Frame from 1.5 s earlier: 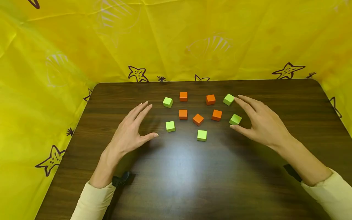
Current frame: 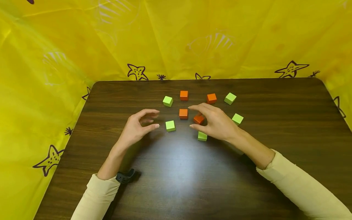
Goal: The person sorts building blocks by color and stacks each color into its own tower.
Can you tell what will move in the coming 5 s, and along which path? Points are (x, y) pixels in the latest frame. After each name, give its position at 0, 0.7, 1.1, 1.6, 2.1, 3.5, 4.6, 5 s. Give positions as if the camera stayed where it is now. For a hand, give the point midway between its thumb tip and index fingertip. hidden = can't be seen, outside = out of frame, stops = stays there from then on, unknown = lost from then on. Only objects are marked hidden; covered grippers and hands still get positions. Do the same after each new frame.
light green cube: (171, 126) (171, 126) (171, 126) (171, 126) (170, 125) (162, 125) (155, 135) (155, 136)
left hand: (156, 120) (161, 121) (163, 122) (165, 125) (166, 126) (156, 125) (150, 135) (149, 136)
right hand: (187, 118) (177, 121) (175, 122) (172, 125) (171, 126) (163, 125) (156, 136) (155, 138)

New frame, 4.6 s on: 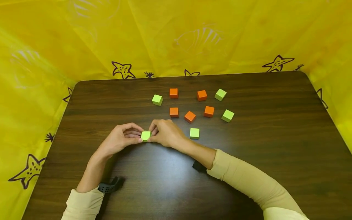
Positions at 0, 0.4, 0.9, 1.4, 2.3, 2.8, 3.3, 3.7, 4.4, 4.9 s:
right hand: (147, 138) (146, 139) (146, 140) (145, 139) (157, 134) (174, 129) (181, 127) (190, 129) (195, 132) (195, 134)

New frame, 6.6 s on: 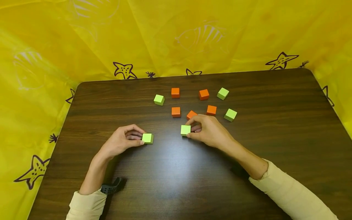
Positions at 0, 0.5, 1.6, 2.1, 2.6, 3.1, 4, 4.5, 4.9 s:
light green cube: (186, 130) (177, 129) (162, 135) (156, 138) stops
right hand: (185, 133) (176, 131) (160, 138) (154, 140) (154, 139) (155, 139) (154, 140) (153, 135) (154, 130)

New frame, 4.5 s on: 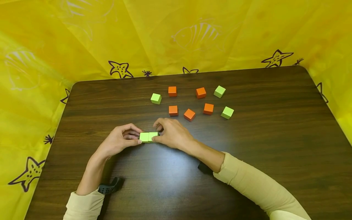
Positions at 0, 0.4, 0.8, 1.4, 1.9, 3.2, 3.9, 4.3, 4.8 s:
right hand: (150, 134) (151, 129) (155, 128) (167, 121) (177, 116) (217, 105) (225, 109) stops

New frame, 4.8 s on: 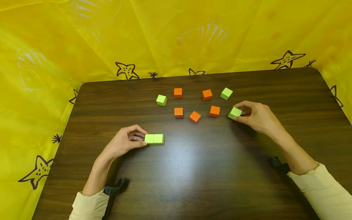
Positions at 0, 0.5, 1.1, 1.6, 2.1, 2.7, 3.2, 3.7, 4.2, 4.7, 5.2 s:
light green cube: (235, 113) (231, 111) (212, 114) (198, 118) (182, 124) (167, 127) (157, 130) (152, 132) (149, 134) (148, 136) (147, 136)
right hand: (233, 113) (229, 111) (211, 115) (195, 119) (179, 125) (164, 129) (154, 132) (148, 134) (146, 136) (145, 138) (144, 139)

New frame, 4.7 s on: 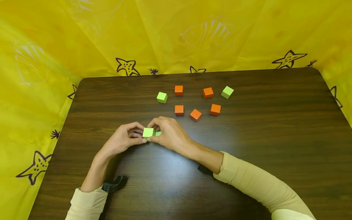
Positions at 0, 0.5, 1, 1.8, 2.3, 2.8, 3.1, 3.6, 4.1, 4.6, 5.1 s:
right hand: (146, 135) (144, 136) (144, 136) (148, 122) (153, 109) (156, 99) (157, 97) stops

